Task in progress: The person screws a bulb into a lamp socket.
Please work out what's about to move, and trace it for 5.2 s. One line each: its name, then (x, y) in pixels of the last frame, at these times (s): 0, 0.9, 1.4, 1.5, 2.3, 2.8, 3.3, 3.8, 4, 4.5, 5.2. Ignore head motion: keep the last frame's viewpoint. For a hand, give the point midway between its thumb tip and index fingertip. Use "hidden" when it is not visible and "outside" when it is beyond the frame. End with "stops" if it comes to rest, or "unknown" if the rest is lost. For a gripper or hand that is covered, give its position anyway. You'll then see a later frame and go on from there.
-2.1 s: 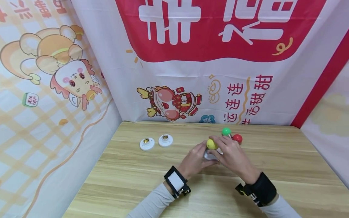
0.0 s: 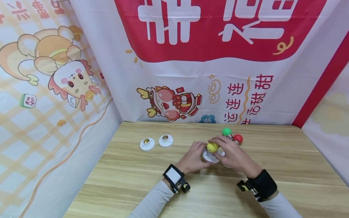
left hand: (208, 154) (208, 158) (208, 158) (208, 158) (195, 154) (187, 146) (179, 140) (173, 138) (172, 138) (169, 138) (167, 139)
right hand: (208, 148) (209, 152) (208, 152) (209, 152) (213, 147) (220, 143) (229, 139) (235, 137) stops

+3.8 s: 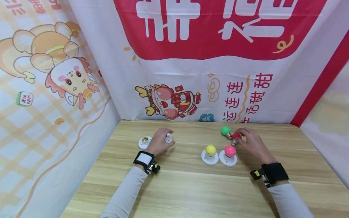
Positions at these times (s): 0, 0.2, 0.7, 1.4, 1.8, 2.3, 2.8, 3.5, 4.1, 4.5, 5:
white lamp socket: (168, 139) (168, 139) (167, 138) (166, 138) (167, 138) (166, 138) (168, 138) (172, 140) (174, 141) (176, 141) (179, 143)
left hand: (172, 137) (170, 136) (168, 136) (166, 138) (166, 138) (166, 138) (167, 138) (171, 140) (174, 141) (176, 142) (178, 143)
right hand: (234, 136) (234, 135) (236, 133) (233, 133) (233, 134) (234, 134) (234, 134) (234, 133) (234, 133) (232, 133) (228, 131)

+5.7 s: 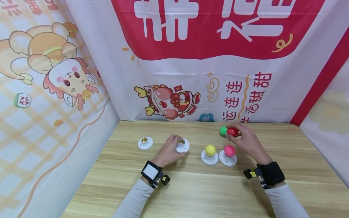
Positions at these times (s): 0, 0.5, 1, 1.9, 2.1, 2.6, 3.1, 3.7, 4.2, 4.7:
red light bulb: (232, 133) (229, 133) (226, 133) (220, 134) (219, 136) (215, 137) (212, 140) (209, 142) (207, 145) (207, 146)
white lamp socket: (182, 145) (184, 146) (186, 146) (191, 147) (194, 148) (198, 150) (202, 151) (204, 153) stops
left hand: (181, 146) (183, 146) (185, 147) (190, 148) (193, 149) (197, 151) (202, 152) (205, 152) stops
right hand: (224, 132) (221, 132) (219, 133) (212, 135) (211, 136) (207, 138) (204, 141) (203, 143) (201, 145) (201, 147)

